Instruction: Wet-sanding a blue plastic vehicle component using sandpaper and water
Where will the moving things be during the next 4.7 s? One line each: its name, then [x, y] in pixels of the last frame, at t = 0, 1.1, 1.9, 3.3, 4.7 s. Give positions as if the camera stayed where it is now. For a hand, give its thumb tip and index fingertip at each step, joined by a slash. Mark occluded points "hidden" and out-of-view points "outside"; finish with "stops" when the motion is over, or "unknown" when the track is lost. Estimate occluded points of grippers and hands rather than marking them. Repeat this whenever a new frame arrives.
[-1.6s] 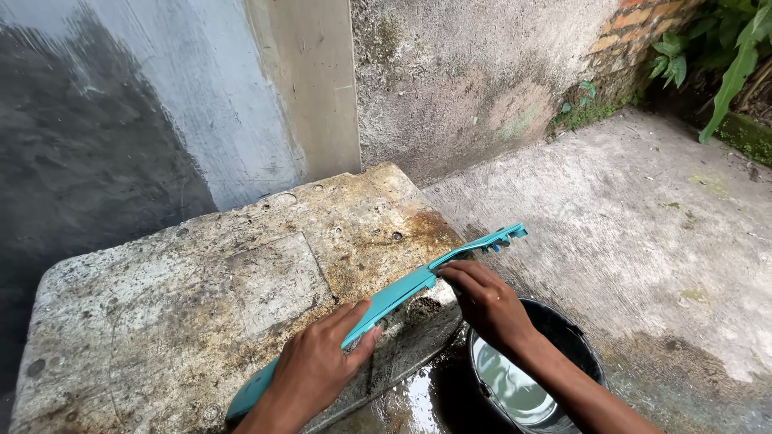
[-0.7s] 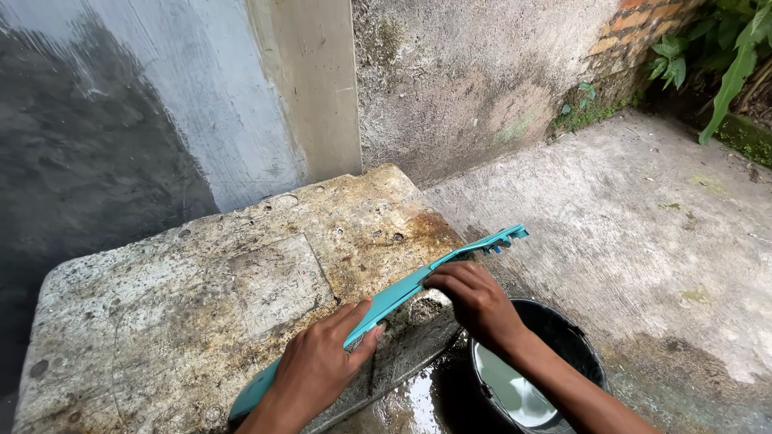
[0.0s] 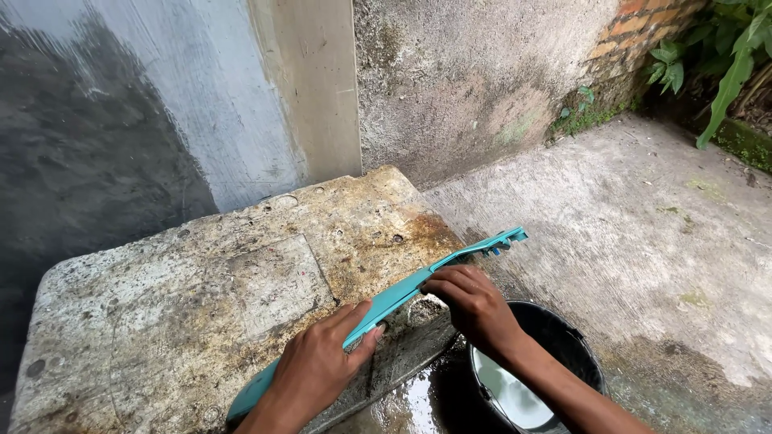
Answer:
small folded dark sandpaper: hidden [438, 276] [457, 282] hidden [430, 296]
left hand: [374, 333]/[367, 303] [374, 333]/[367, 302] [373, 331]/[367, 301] [374, 332]/[367, 304] [380, 351]/[370, 313]
right hand: [444, 288]/[425, 285] [457, 280]/[437, 274] [449, 284]/[439, 272] [431, 297]/[422, 288] [436, 320]/[426, 299]

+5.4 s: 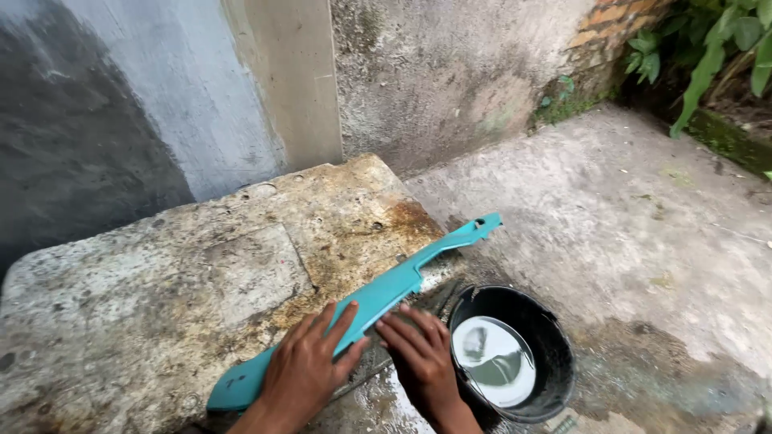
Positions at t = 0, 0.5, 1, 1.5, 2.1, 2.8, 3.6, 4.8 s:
right hand: [386, 340]/[384, 323] [428, 312]/[426, 295] [416, 308]/[417, 300] [414, 312]/[414, 301] [413, 313]/[412, 301] [417, 310]/[418, 299] [410, 312]/[409, 301] [411, 308]/[410, 297]

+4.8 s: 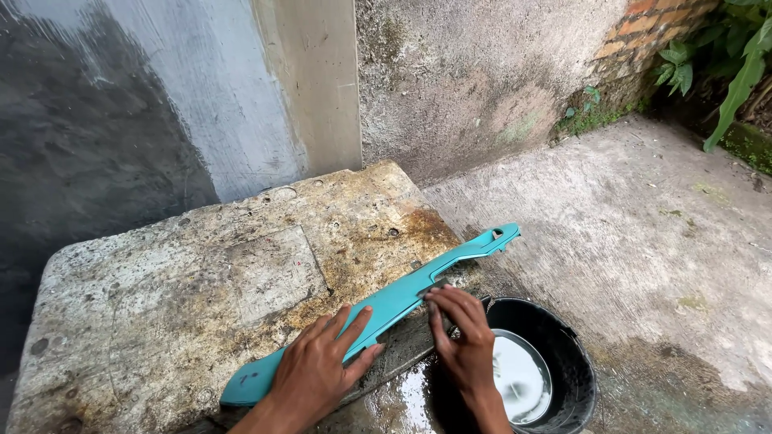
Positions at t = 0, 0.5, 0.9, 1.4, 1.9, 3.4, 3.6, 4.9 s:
small folded dark sandpaper: [434, 289] [438, 287] [438, 286] [420, 296] [426, 294] [416, 299] [438, 287] [430, 292]

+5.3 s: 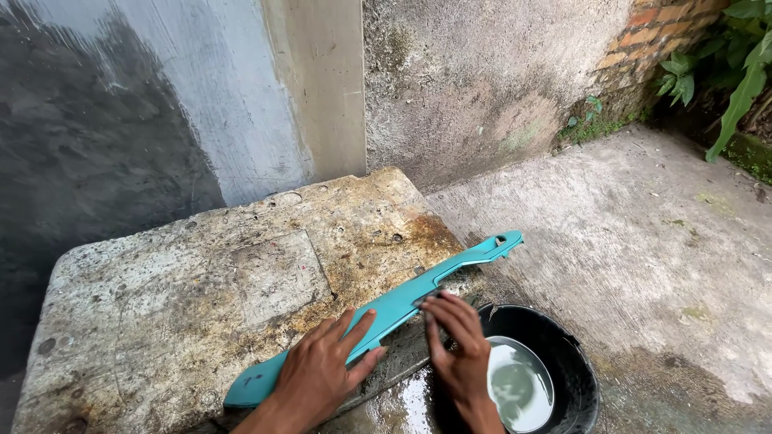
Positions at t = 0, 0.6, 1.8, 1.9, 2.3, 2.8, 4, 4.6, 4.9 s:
small folded dark sandpaper: [428, 298] [431, 296] [432, 297] [422, 303] [428, 300] [417, 306] [414, 306] [437, 295] [439, 294]
right hand: [424, 319]/[422, 309] [427, 319]/[426, 307] [423, 323]/[423, 311] [415, 329]/[414, 315] [422, 327]/[420, 313] [414, 331]/[412, 315] [410, 333]/[408, 319] [433, 317]/[432, 306] [434, 314]/[433, 304]

